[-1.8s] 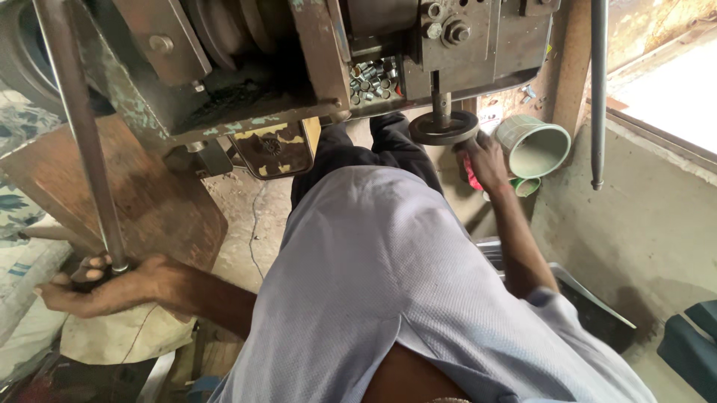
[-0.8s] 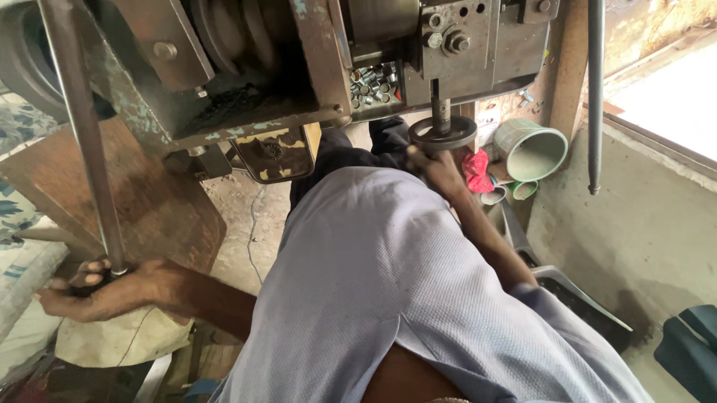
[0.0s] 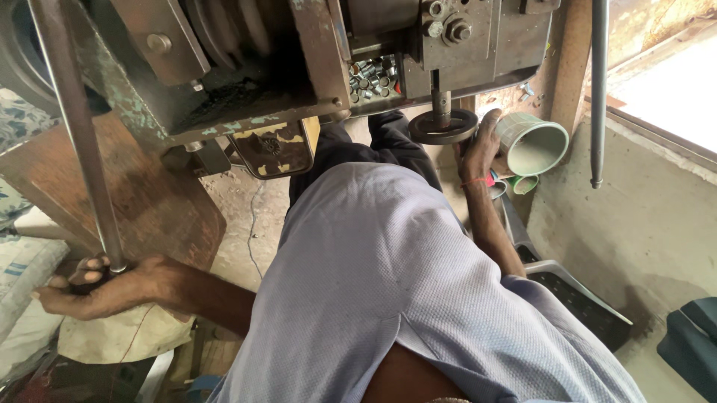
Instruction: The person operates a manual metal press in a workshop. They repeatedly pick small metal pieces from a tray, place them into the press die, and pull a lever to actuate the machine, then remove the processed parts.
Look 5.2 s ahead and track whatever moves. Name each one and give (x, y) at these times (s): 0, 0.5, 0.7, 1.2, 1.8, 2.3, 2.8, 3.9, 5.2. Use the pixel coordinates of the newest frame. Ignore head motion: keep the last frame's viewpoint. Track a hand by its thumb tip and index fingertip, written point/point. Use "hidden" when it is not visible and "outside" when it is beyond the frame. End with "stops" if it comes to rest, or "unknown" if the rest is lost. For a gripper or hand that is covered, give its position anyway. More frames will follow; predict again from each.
right hand: (496, 115)/(467, 125) (454, 135)/(447, 134) (426, 153)/(422, 155) (423, 144)/(420, 134) (488, 118)/(459, 123) (503, 109)/(463, 126) (457, 132)/(450, 134) (437, 132)/(427, 149) (442, 151)/(442, 160)

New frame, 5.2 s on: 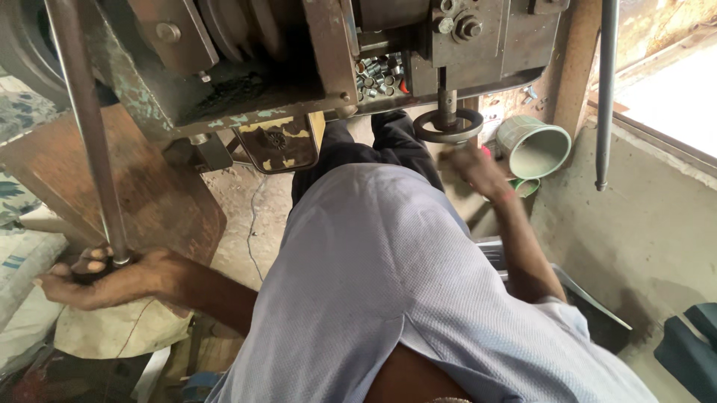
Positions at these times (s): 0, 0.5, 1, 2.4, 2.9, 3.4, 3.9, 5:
left hand: (43, 288)/(67, 267) (42, 290)/(69, 271) (43, 290)/(64, 272) (52, 294)/(68, 271) (48, 295)/(53, 272) (45, 295)/(47, 272) (42, 294)/(63, 271) (45, 290)/(68, 270)
right hand: (445, 153)/(445, 161) (419, 144)/(421, 146) (452, 133)/(434, 144) (422, 147)/(415, 146) (445, 147)/(438, 146) (485, 120)/(454, 126) (502, 113)/(463, 128) (421, 135)/(427, 135)

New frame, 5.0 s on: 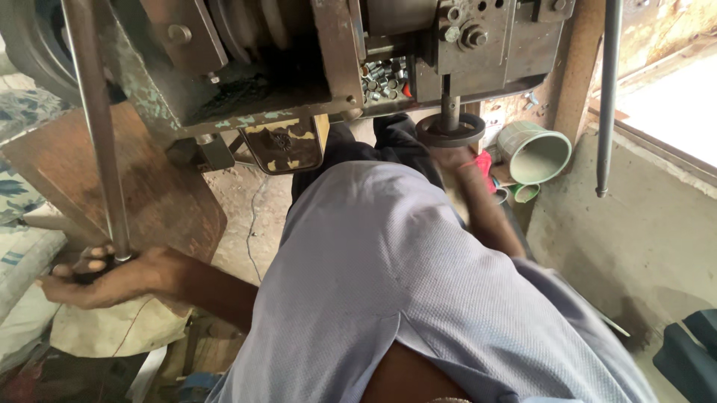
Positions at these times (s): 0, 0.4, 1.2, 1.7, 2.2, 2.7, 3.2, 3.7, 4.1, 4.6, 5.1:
right hand: (422, 139)/(427, 139) (428, 138)/(429, 133) (498, 120)/(467, 131) (459, 140)/(458, 144) (435, 137)/(437, 134) (423, 146)/(421, 144) (504, 122)/(466, 127) (430, 138)/(427, 138) (444, 158)/(438, 163) (420, 148)/(420, 148) (449, 143)/(438, 146)

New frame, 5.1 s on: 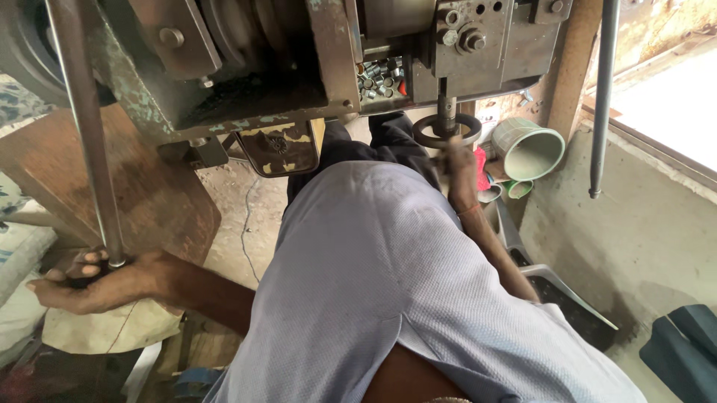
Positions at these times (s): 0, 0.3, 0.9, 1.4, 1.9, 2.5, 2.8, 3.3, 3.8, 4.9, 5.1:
left hand: (39, 297)/(60, 275) (40, 299)/(57, 274) (41, 296)/(61, 272) (49, 288)/(68, 266) (34, 292)/(62, 271) (40, 293)/(54, 270) (41, 300)/(47, 272) (39, 293)/(62, 273) (59, 289)/(63, 269) (36, 293)/(59, 271) (35, 294)/(61, 273)
right hand: (448, 141)/(437, 144) (498, 122)/(463, 122) (422, 139)/(422, 142) (423, 143)/(421, 144) (452, 146)/(442, 138) (497, 124)/(461, 129) (504, 122)/(465, 128) (420, 137)/(425, 132) (439, 137)/(425, 128) (499, 119)/(462, 123) (498, 119)/(464, 121)

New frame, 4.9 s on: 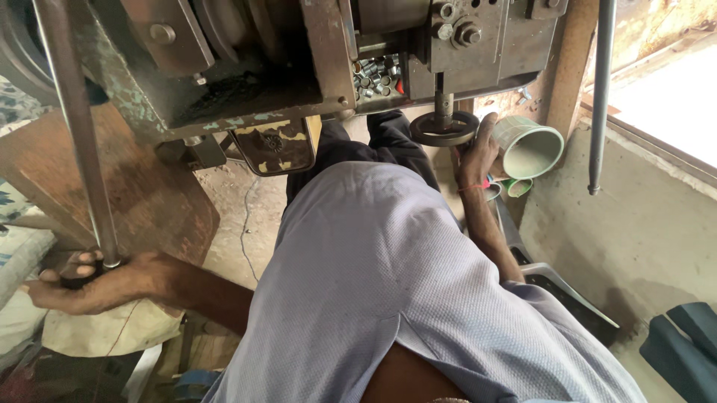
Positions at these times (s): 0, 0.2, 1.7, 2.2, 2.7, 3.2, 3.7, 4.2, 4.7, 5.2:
right hand: (497, 116)/(460, 121) (495, 116)/(461, 119) (426, 137)/(421, 135) (497, 119)/(460, 121) (428, 133)/(426, 144) (416, 145)/(416, 146) (448, 145)/(439, 139) (479, 124)/(453, 124) (489, 116)/(455, 129) (462, 142)/(455, 146)

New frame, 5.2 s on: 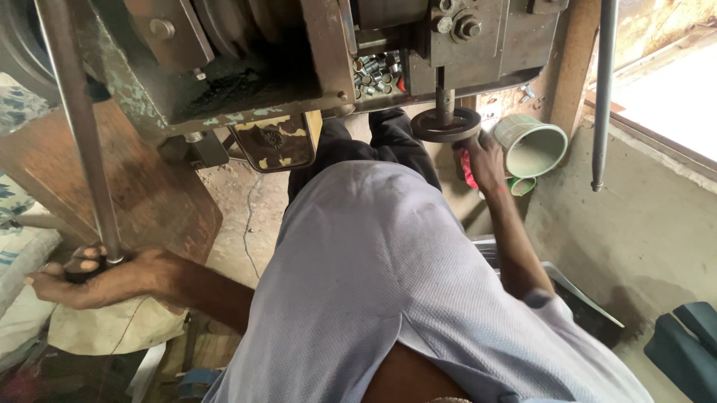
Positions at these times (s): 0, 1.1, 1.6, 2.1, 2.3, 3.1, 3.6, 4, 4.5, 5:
right hand: (463, 142)/(457, 145) (451, 135)/(433, 137) (499, 112)/(460, 121) (433, 131)/(437, 135) (441, 154)/(434, 158) (440, 131)/(436, 126) (497, 118)/(461, 119) (476, 125)/(453, 127) (454, 151)/(446, 149) (421, 147)/(417, 138)

